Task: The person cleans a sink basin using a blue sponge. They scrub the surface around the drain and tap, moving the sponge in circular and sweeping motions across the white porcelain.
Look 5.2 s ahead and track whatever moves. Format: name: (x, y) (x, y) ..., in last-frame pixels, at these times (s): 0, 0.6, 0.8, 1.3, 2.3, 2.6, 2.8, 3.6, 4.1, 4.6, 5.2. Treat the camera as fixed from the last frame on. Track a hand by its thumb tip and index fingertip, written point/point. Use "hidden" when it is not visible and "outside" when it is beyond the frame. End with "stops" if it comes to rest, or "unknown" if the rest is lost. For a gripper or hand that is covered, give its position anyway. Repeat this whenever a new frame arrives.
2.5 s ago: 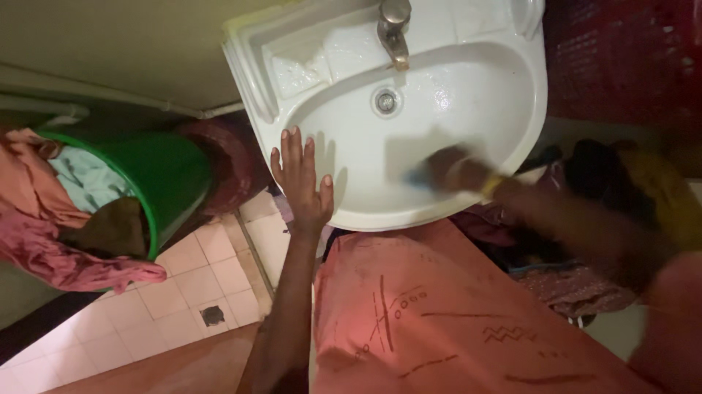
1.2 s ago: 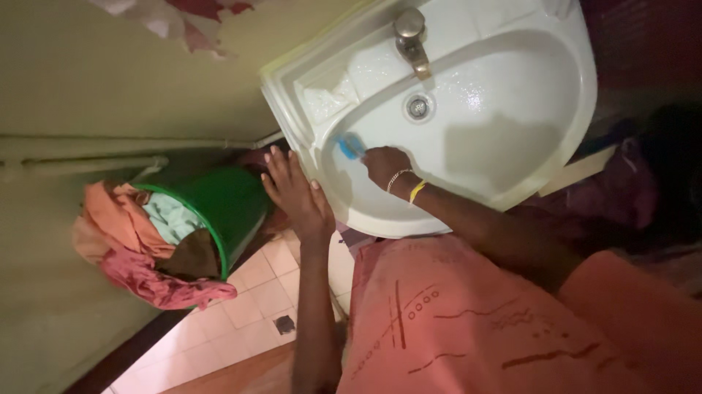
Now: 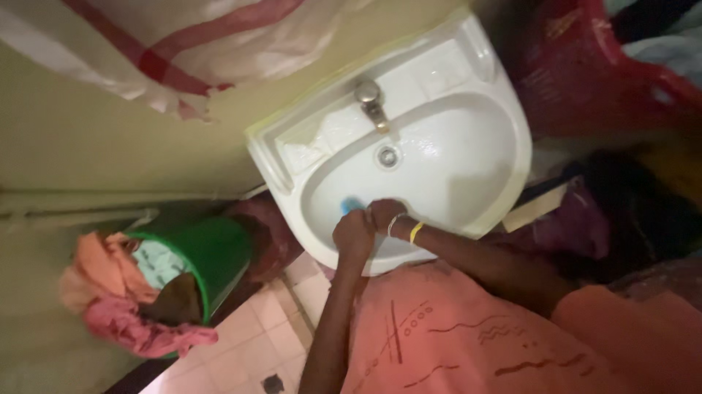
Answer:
small blue scrubbing brush: (351, 206) (327, 179) (305, 183) (336, 141) (334, 160) (341, 167) (353, 166) (325, 183) (407, 130) (415, 119) (377, 139)
left hand: (369, 210)/(367, 221) (322, 197)/(325, 197) (312, 203)/(311, 204) (336, 160)/(340, 167) (339, 172)/(345, 182) (351, 176)/(355, 188) (356, 178)/(362, 179) (331, 186)/(331, 194) (403, 141)/(404, 148) (413, 131)/(409, 138) (370, 148)/(365, 159)
right hand: (370, 218)/(376, 221) (412, 217)/(408, 219) (432, 210)/(427, 210) (424, 204)/(418, 207) (454, 189)/(447, 191) (452, 189)/(445, 192) (451, 192)/(444, 195) (464, 193)/(457, 194) (472, 197)/(465, 196) (481, 202)/(474, 201) (458, 194)/(454, 159)

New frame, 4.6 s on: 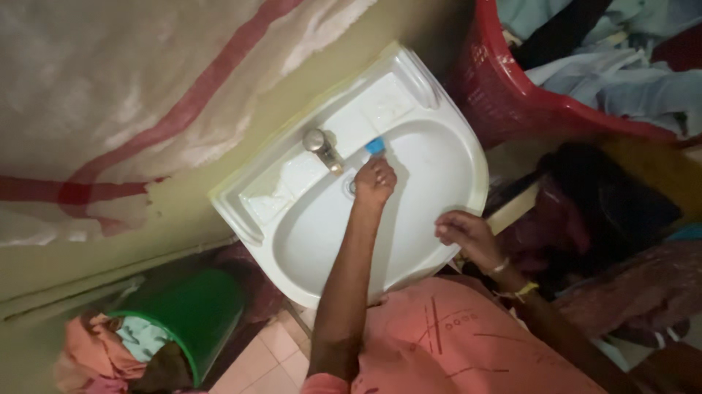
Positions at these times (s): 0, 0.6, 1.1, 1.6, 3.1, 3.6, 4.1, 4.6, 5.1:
small blue scrubbing brush: (376, 147) (342, 174) (346, 178) (375, 153) (313, 207) (352, 168) (377, 145) (378, 152) (420, 133)
left hand: (377, 157)/(374, 166) (338, 184)/(334, 196) (342, 188)/(340, 198) (366, 164)/(365, 171) (311, 214)/(310, 223) (348, 177)/(347, 185) (376, 155)/(375, 161) (376, 159)/(374, 165) (422, 141)/(422, 151)
right hand: (442, 227)/(437, 225) (417, 224)/(407, 190) (413, 224)/(403, 189) (425, 211)/(423, 198) (431, 211)/(429, 211) (432, 209)/(430, 208) (434, 207)/(432, 205) (432, 211)/(428, 206) (429, 210)/(427, 211)

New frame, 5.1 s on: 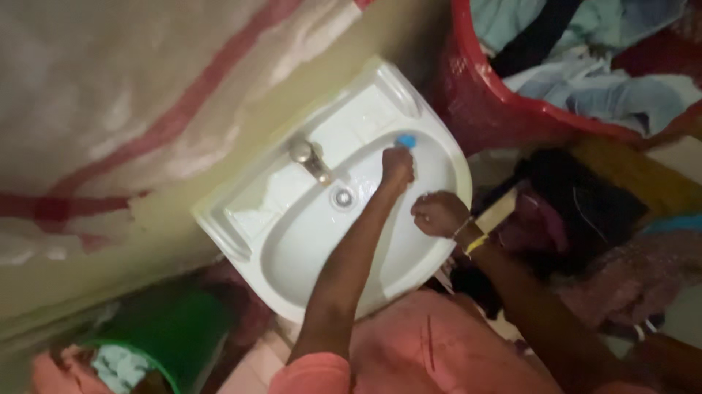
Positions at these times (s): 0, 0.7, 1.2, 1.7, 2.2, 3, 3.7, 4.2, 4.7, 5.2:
small blue scrubbing brush: (406, 141) (422, 145) (341, 174) (321, 184) (323, 183) (292, 221) (327, 193) (379, 143) (351, 168) (312, 199)
left hand: (407, 149)/(408, 159) (428, 157)/(429, 163) (340, 182)/(343, 187) (326, 195)/(327, 204) (329, 189)/(330, 195) (295, 222)/(293, 230) (323, 204)/(323, 209) (376, 157)/(379, 164) (356, 176)/(353, 185) (312, 205)/(311, 212)

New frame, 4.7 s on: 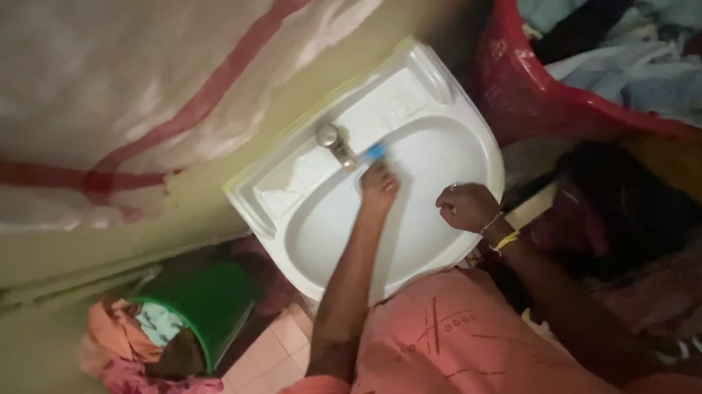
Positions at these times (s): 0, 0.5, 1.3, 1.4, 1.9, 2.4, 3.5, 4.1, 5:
small blue scrubbing brush: (376, 153) (336, 183) (371, 159) (382, 148) (367, 163) (308, 217) (436, 152) (420, 224) (403, 230)
left hand: (381, 162)/(377, 171) (336, 189)/(334, 196) (371, 161)/(371, 167) (384, 153)/(383, 160) (366, 167)/(364, 175) (311, 220)/(309, 229) (427, 172)/(426, 171) (406, 230)/(405, 232) (392, 237)/(390, 239)
right hand: (444, 208)/(441, 207) (440, 207)/(438, 206) (443, 208)/(440, 206) (443, 206)/(441, 203) (438, 210)/(435, 208) (439, 208)/(436, 206) (446, 209)/(440, 206) (441, 201)/(435, 201) (413, 222)/(397, 193)

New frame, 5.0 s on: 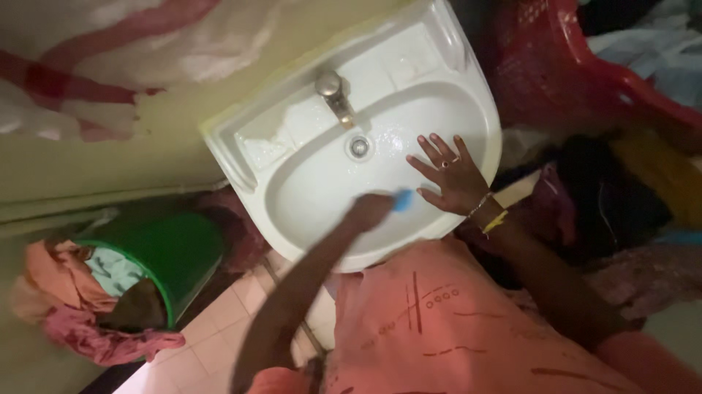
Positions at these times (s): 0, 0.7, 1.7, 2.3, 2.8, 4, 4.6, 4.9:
small blue scrubbing brush: (401, 200) (383, 199) (385, 185) (363, 187) (378, 182) (325, 142) (362, 124) (362, 121)
left hand: (390, 206)/(386, 208) (372, 204)/(370, 205) (379, 191)/(375, 193) (362, 195)/(364, 191) (367, 189)/(369, 198) (327, 148)/(329, 156) (357, 132)/(352, 143) (357, 127)/(358, 137)
right hand: (421, 191)/(411, 158) (417, 219)/(401, 184) (407, 234)/(385, 208) (393, 247)/(370, 213) (450, 172)/(444, 144) (440, 176)/(438, 158) (441, 178)/(439, 163) (444, 177)/(442, 163)

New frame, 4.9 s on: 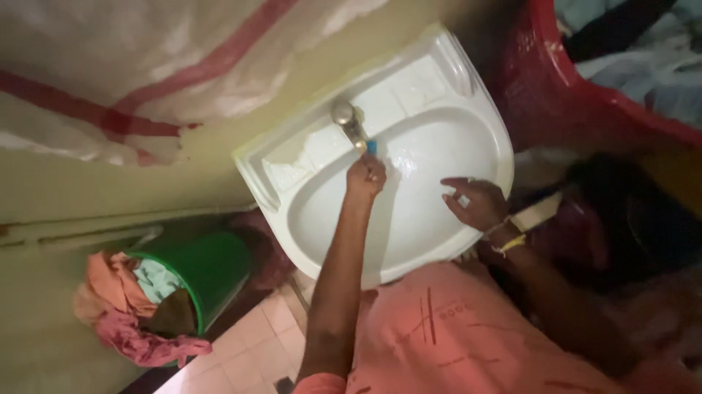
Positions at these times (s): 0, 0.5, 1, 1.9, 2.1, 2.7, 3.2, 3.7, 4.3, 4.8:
small blue scrubbing brush: (371, 148) (388, 138) (410, 131) (318, 196) (348, 167) (330, 178) (313, 187) (317, 181) (321, 166) (311, 162)
left hand: (366, 153)/(367, 162) (384, 149)/(383, 156) (407, 146)/(406, 147) (318, 200)/(316, 210) (345, 176)/(343, 185) (331, 189)/(329, 194) (317, 196)/(317, 199) (321, 191)/(322, 197) (321, 176)/(325, 184) (312, 174)/(322, 180)

